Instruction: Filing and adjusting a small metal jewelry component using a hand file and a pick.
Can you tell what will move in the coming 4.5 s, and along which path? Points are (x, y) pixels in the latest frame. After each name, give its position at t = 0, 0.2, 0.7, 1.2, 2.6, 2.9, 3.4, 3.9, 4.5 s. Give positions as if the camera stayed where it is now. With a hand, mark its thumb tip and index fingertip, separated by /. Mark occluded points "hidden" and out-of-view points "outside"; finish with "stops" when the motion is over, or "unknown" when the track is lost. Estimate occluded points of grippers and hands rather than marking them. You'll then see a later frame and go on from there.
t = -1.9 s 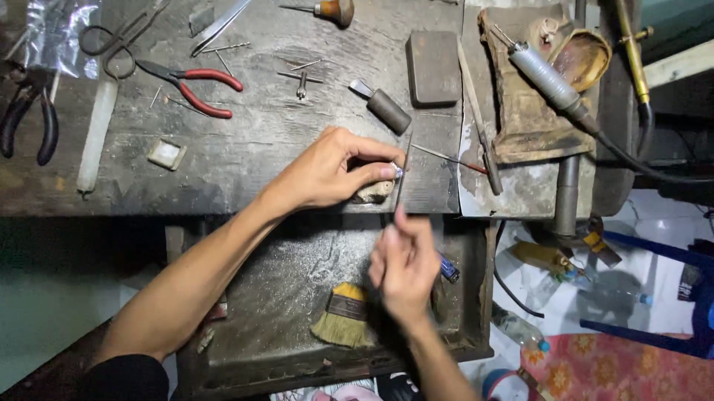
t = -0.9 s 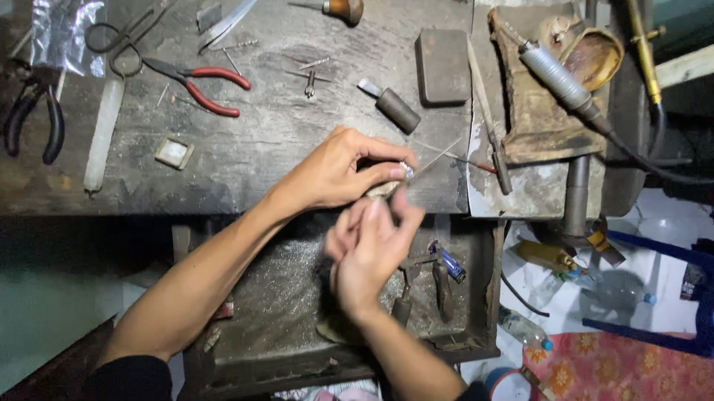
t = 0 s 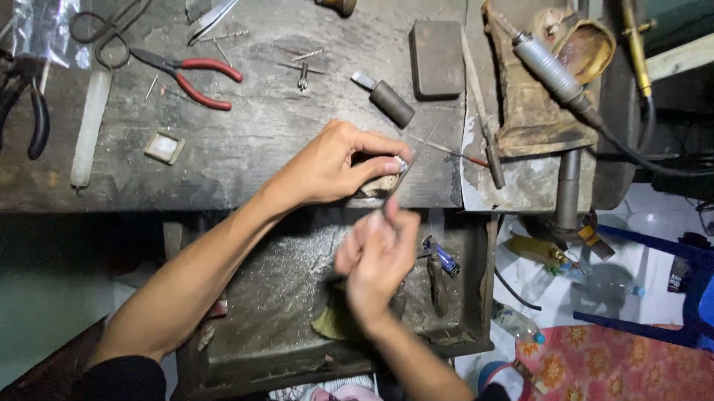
metal hand file: (406, 170) (413, 159) (401, 185) (406, 175) (401, 156) (406, 155) (402, 184) (415, 155) (398, 180)
right hand: (380, 218)/(384, 214) (392, 205)/(394, 201) (380, 233)/(376, 229) (400, 223)/(396, 219) (420, 205)/(414, 203) (409, 206)/(404, 205) (393, 237)/(392, 229) (391, 206)/(391, 203) (361, 220)/(369, 211)

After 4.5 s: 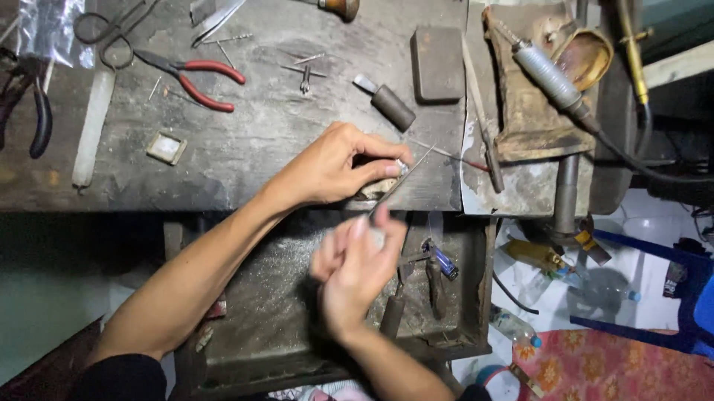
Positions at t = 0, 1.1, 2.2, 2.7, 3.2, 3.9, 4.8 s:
metal hand file: (399, 182) (393, 194) (399, 149) (428, 203) (401, 196) (399, 195) (417, 184)
right hand: (362, 221)/(371, 213) (371, 233)/(378, 224) (421, 179)/(410, 163) (426, 241)/(440, 215) (405, 230)/(404, 215) (402, 232)/(402, 217) (408, 232)/(420, 203)

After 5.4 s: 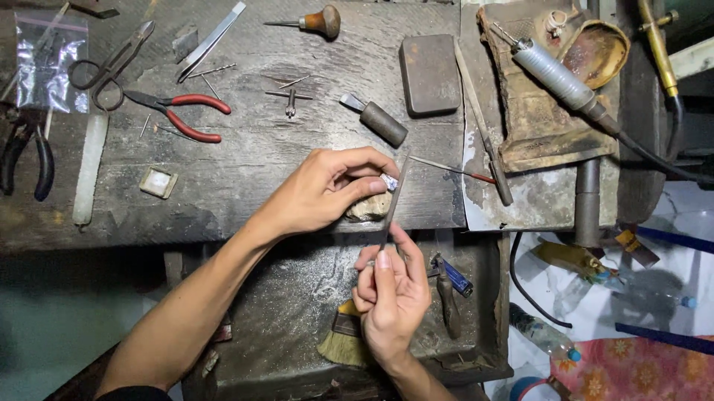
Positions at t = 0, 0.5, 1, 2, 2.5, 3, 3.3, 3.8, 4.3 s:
metal hand file: (395, 200) (392, 210) (408, 172) (395, 202) (402, 171) (402, 177) (402, 188) (393, 174) (396, 176)
right hand: (381, 258)/(392, 226) (375, 266)/(391, 237) (374, 228)/(383, 208) (385, 260)/(376, 251) (404, 229)/(392, 222) (407, 230)/(395, 223) (411, 242)/(400, 236) (422, 218)/(411, 214) (426, 217)/(413, 211)

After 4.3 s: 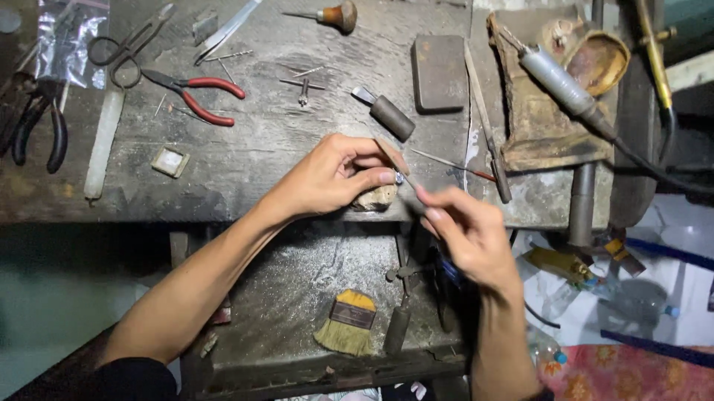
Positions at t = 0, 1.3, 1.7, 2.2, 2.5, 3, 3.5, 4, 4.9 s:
small silver jewelry piece: (398, 177) (399, 175) (399, 177) (398, 176) (399, 178) (398, 175) (376, 223) (377, 231) (380, 236)
metal hand file: (402, 169) (410, 158) (399, 191) (409, 165) (407, 166) (438, 182) (387, 182) (401, 180) (399, 178)
left hand: (394, 177)/(408, 165) (395, 176)/(403, 169) (394, 179)/(405, 171) (395, 179)/(407, 171) (397, 178)/(409, 170) (394, 179)/(406, 172) (374, 228)/(374, 217) (375, 238)/(382, 219) (378, 245)/(386, 231)
right hand: (428, 211)/(416, 204) (394, 210)/(395, 201) (373, 242)/(373, 234) (393, 220)/(386, 212) (402, 219)/(394, 215) (436, 198)/(444, 160) (379, 223)/(382, 220) (380, 229)/(391, 229) (375, 231)/(390, 226)

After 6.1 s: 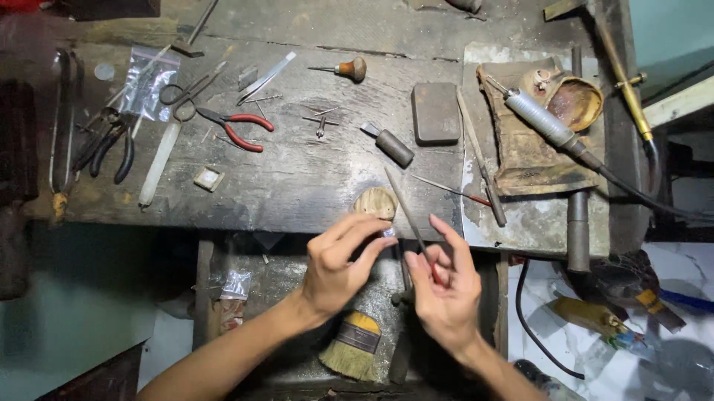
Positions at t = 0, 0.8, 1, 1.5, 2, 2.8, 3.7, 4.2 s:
small silver jewelry piece: (388, 233) (395, 224) (397, 221) (395, 221) (394, 219) (389, 224) (395, 222) (392, 219)
metal hand file: (407, 214) (407, 253) (402, 253) (404, 227) (403, 249) (420, 253) (402, 234) (400, 248)
left hand: (391, 238)/(388, 227) (403, 225)/(386, 218) (401, 224)/(395, 220) (397, 226)/(388, 221) (392, 228)/(389, 232) (384, 239)/(392, 225) (407, 224)/(388, 235) (401, 221)/(386, 231)
right hand: (410, 260)/(432, 220) (402, 301)/(409, 277) (397, 303)/(405, 275) (401, 283)/(408, 256) (400, 300)/(406, 273) (418, 304)/(425, 277) (393, 291)/(402, 264) (392, 297)/(402, 273)

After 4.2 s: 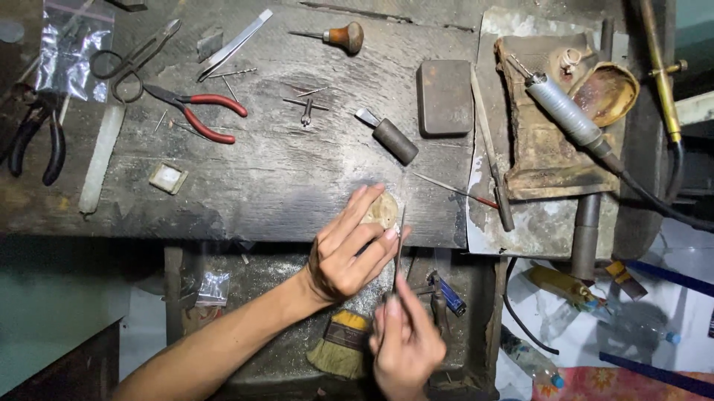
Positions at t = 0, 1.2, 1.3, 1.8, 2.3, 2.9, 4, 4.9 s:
metal hand file: (398, 250) (397, 230) (401, 253) (402, 211) (395, 253) (393, 261) (399, 239) (398, 215)
right hand: (389, 304)/(400, 277) (403, 285)/(408, 255) (404, 309)/(410, 282) (397, 270)/(406, 241) (372, 311)/(387, 283) (374, 315)/(389, 287) (376, 298)/(393, 265) (404, 270)/(407, 239)

